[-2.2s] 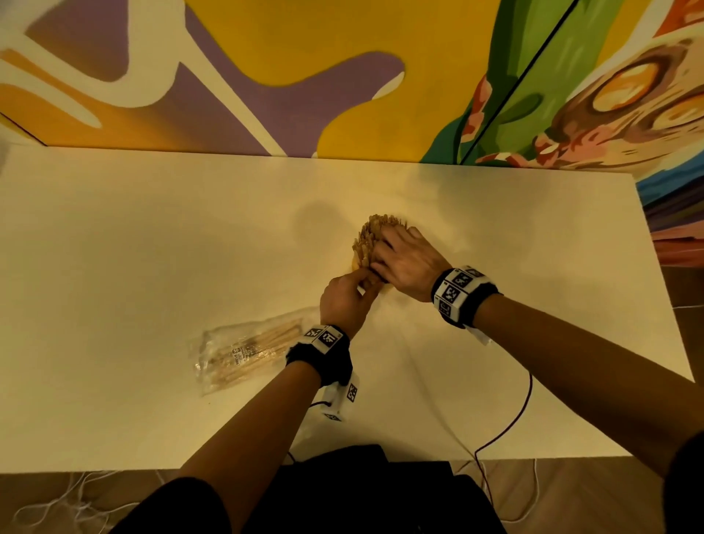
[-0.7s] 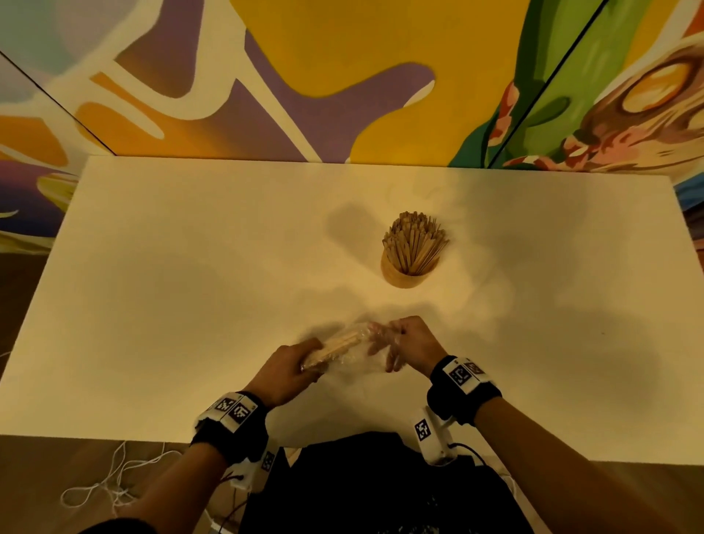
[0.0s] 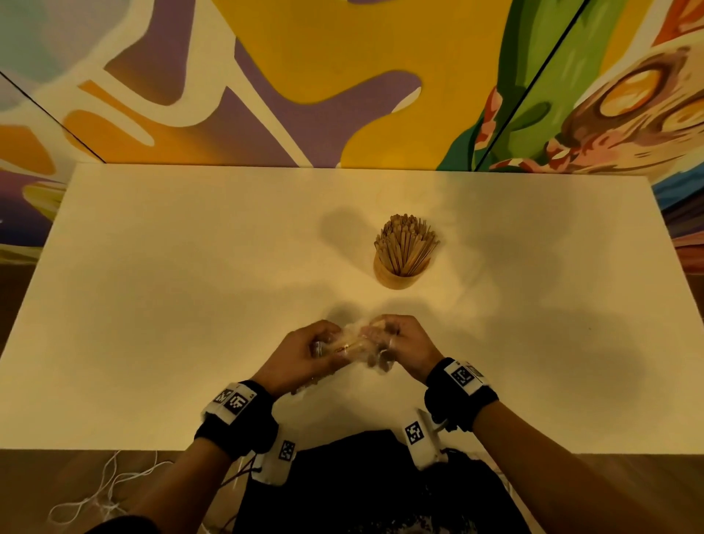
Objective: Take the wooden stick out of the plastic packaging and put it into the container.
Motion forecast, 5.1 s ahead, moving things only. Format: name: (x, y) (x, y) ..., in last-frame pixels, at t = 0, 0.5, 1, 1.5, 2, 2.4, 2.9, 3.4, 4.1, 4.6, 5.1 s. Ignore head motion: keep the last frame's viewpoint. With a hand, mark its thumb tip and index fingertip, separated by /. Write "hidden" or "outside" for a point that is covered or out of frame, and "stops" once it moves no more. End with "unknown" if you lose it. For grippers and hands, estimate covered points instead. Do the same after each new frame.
clear plastic bag: (348, 347) (354, 331) (355, 315) (338, 317) (315, 335) (301, 332) stops
bundle of wooden sticks: (345, 348) (351, 330) (363, 320) (397, 312) (460, 343) (416, 342) (387, 352) (406, 307) hidden hidden hidden
left hand: (349, 356)/(344, 340) (324, 315)/(340, 317) (323, 303)/(323, 290) (282, 312)/(281, 300) (269, 352)/(251, 323) (348, 356)/(338, 318) (381, 356)/(376, 357) (408, 330)/(411, 337) (395, 279)/(398, 279) stops
right hand: (363, 329)/(363, 339) (384, 314)/(374, 322) (389, 308)/(386, 317) (410, 303)/(408, 315) (475, 332)/(474, 342) (431, 328)/(431, 340) (390, 329)/(397, 353) (390, 295)/(406, 304) (394, 242)/(410, 259) (389, 244)/(386, 219) (377, 241)/(386, 210)

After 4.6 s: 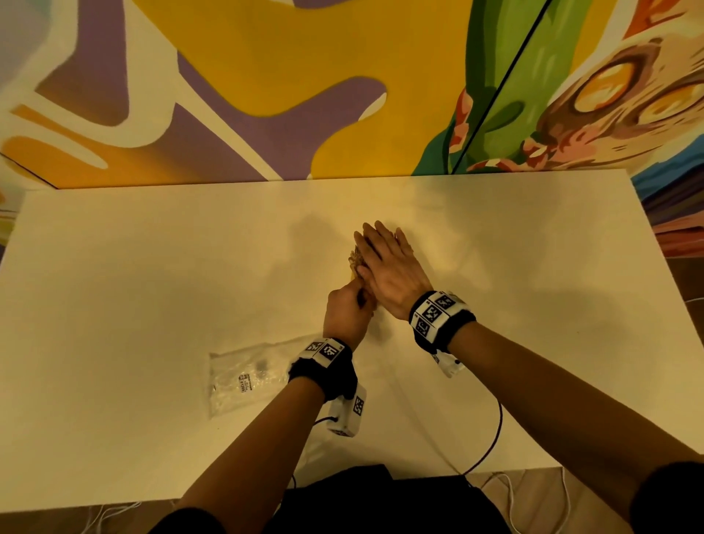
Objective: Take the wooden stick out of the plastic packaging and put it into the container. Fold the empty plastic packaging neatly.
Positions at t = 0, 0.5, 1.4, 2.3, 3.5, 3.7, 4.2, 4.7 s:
clear plastic bag: (265, 372) (265, 372) (265, 372) (265, 372) (265, 372) (279, 385) (292, 380) (320, 401)
left hand: (369, 299)/(374, 296) (370, 295)/(372, 292) (374, 303)/(371, 300) (371, 294)/(369, 293) (195, 385)/(195, 390) (217, 373)/(226, 384) (210, 354)/(227, 365) (220, 351)/(227, 349)
right hand: (362, 263)/(359, 235) (350, 260)/(359, 226) (355, 275)/(360, 264) (349, 263)/(358, 246) (376, 333)/(370, 351) (345, 342)/(343, 353) (390, 315)/(373, 321) (406, 308)/(391, 310)

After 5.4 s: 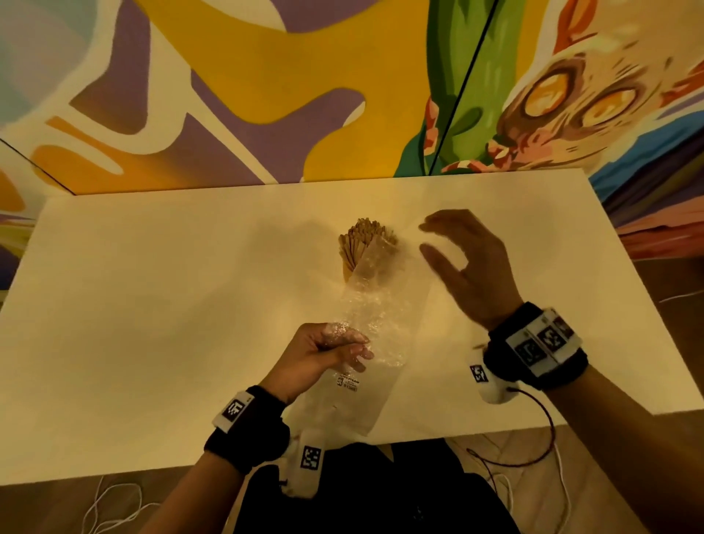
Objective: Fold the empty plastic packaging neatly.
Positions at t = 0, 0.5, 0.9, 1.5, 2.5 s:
clear plastic bag: (363, 336) (361, 368) (359, 379) (337, 347) (287, 243)
left hand: (357, 346)/(364, 340) (345, 323)/(347, 311) (331, 325)/(334, 310) (311, 338)/(290, 302) (311, 287)/(302, 265)
right hand: (424, 242)/(421, 230) (376, 333)/(365, 309) (377, 309)/(366, 318) (358, 323)/(359, 331) (411, 317)/(401, 361)

